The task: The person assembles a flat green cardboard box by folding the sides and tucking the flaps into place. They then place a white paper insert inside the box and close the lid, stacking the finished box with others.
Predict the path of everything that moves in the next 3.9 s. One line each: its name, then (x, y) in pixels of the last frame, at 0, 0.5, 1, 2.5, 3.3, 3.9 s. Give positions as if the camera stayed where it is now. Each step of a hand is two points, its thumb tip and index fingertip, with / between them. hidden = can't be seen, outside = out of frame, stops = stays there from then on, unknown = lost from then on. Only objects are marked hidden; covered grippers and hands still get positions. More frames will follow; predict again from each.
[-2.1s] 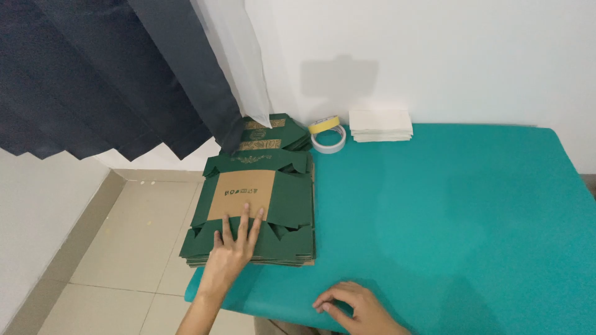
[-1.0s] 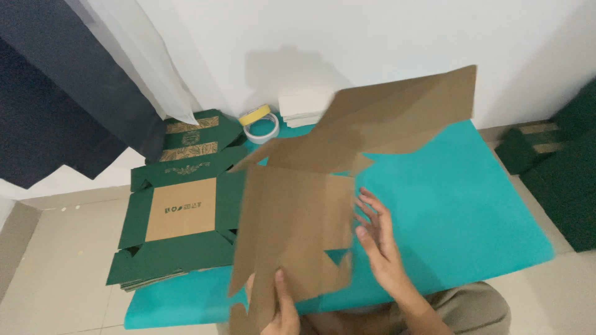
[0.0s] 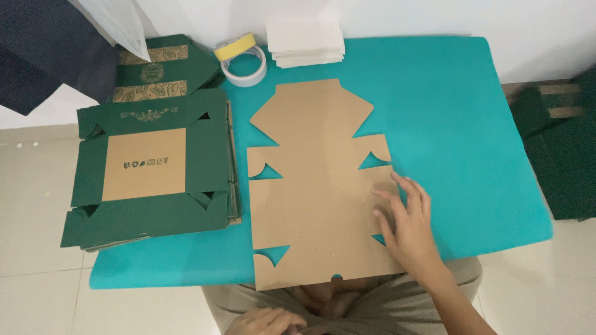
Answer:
green and brown cardboard box blank: (319, 186) (321, 181) (321, 170) stops
left hand: (305, 330)/(302, 320) (314, 282)/(320, 238) (310, 248)/(306, 245) (314, 250)/(317, 231) (328, 269)/(323, 238) (315, 266)/(316, 236)
right hand: (377, 213)/(373, 196) (363, 278)/(348, 238) (364, 245)/(354, 236) (357, 226)/(355, 203) (339, 262)/(332, 239) (354, 256)/(346, 238)

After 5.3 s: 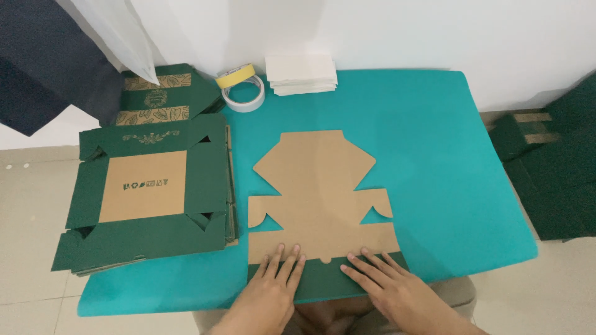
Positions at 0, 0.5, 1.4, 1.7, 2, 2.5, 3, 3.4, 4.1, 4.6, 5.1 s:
green and brown cardboard box blank: (321, 219) (320, 190) (319, 184) stops
left hand: (298, 301)/(306, 258) (290, 200)/(272, 213) (284, 188)/(283, 168) (315, 202)/(301, 171) (317, 202)/(303, 171) (317, 203)/(304, 171) (330, 215)/(316, 173) (332, 216)/(312, 172) (326, 239)/(318, 204) (308, 231)/(294, 199) (314, 211)/(297, 184)
right hand: (367, 297)/(343, 267) (369, 196)/(353, 196) (350, 178)/(345, 164) (344, 185)/(343, 162) (360, 172)/(370, 148) (369, 203)/(370, 169) (369, 200)/(372, 173) (388, 167)/(388, 167) (328, 240)/(325, 210) (351, 236)/(346, 208) (335, 199)/(331, 171)

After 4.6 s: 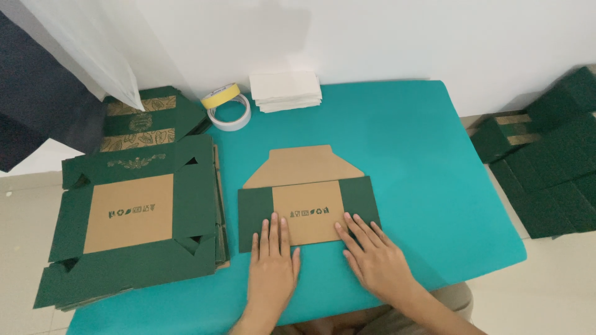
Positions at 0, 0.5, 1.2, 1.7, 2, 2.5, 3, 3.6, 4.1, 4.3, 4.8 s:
green and brown cardboard box blank: (306, 199) (307, 203) (317, 215) stops
left hand: (300, 249)/(284, 218) (305, 228)/(286, 203) (329, 225)/(320, 188) (329, 226)/(319, 190) (329, 227)/(320, 189) (330, 227)/(321, 190) (330, 225)/(321, 188) (331, 225)/(321, 188) (330, 226)/(320, 188) (330, 226)/(319, 188) (347, 227)/(319, 186)
right hand: (342, 253)/(335, 224) (324, 215)/(319, 188) (328, 260)/(330, 233) (376, 208)/(374, 187) (372, 206)/(361, 190) (355, 200)/(358, 193) (357, 198)/(356, 187) (367, 212)/(358, 194) (374, 230)/(360, 210) (375, 235)/(361, 218) (357, 235)/(367, 224)

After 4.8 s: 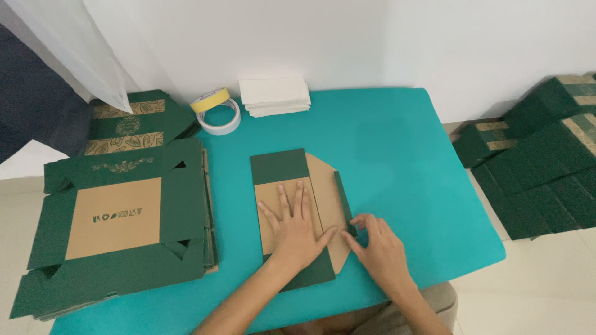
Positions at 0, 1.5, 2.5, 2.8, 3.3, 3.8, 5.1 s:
green and brown cardboard box blank: (302, 218) (309, 210) (311, 210) (311, 208) (310, 208) (311, 209) (296, 212)
left hand: (335, 227)/(306, 187) (345, 255)/(346, 231) (353, 239)/(355, 234) (347, 244)/(360, 232) (344, 246)/(355, 237) (340, 246)/(350, 234) (306, 268)/(301, 241)
right hand: (344, 235)/(354, 223) (395, 227)/(386, 220) (387, 227)/(392, 223) (391, 242)/(381, 227) (386, 246)/(371, 231) (378, 250)/(364, 233) (347, 254)/(332, 239)

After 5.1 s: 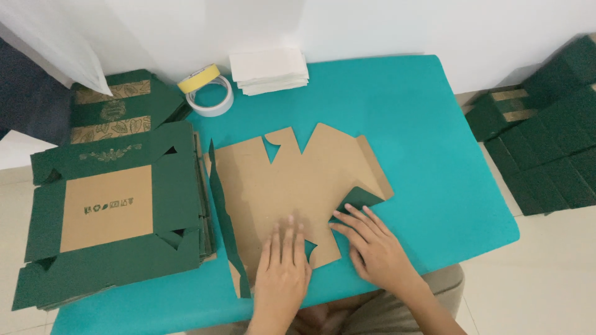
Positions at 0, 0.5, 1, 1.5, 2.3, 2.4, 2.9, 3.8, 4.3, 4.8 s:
green and brown cardboard box blank: (293, 197) (313, 193) (312, 192) (310, 186) (311, 187) (312, 189) (315, 189) (315, 184) stops
left hand: (305, 255)/(298, 228) (310, 253)/(311, 225) (308, 256)/(315, 233) (316, 255)/(316, 226) (317, 261)/(313, 225) (318, 268)/(305, 225) (306, 276)/(287, 231) (289, 228)/(270, 205) (292, 253)/(301, 230) (282, 256)/(289, 232)
right hand: (348, 241)/(331, 225) (347, 242)/(339, 220) (347, 233)/(342, 218) (339, 219)/(346, 208) (337, 238)/(328, 225) (339, 234)/(332, 217) (371, 226)/(364, 208) (331, 247)/(324, 227) (325, 249)/(315, 228) (311, 254)/(300, 234)

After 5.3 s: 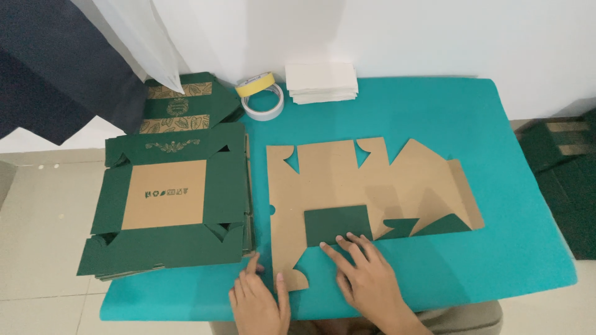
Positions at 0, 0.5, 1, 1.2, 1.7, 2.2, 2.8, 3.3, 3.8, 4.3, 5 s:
green and brown cardboard box blank: (361, 195) (364, 194) (364, 192) (363, 192) (362, 192) (363, 195) (416, 222) (420, 218) (395, 196) (381, 202) (382, 210)
left hand: (281, 272)/(260, 258) (289, 277)/(292, 276) (299, 272)/(297, 239) (299, 276)/(295, 238) (301, 272)/(292, 241) (330, 262)/(321, 227) (349, 198)/(364, 173) outside/(457, 327) (328, 257)/(333, 250) (343, 286)/(335, 235) (317, 238)/(300, 216)
right hand: (337, 266)/(324, 245) (337, 265)/(323, 244) (329, 268)/(313, 244) (323, 267)/(303, 242) (326, 269)/(310, 245) (429, 237)/(423, 228) (395, 254)/(397, 261) (440, 197)/(422, 181) (439, 211)/(428, 186) (396, 250)/(404, 219) (352, 256)/(341, 241)

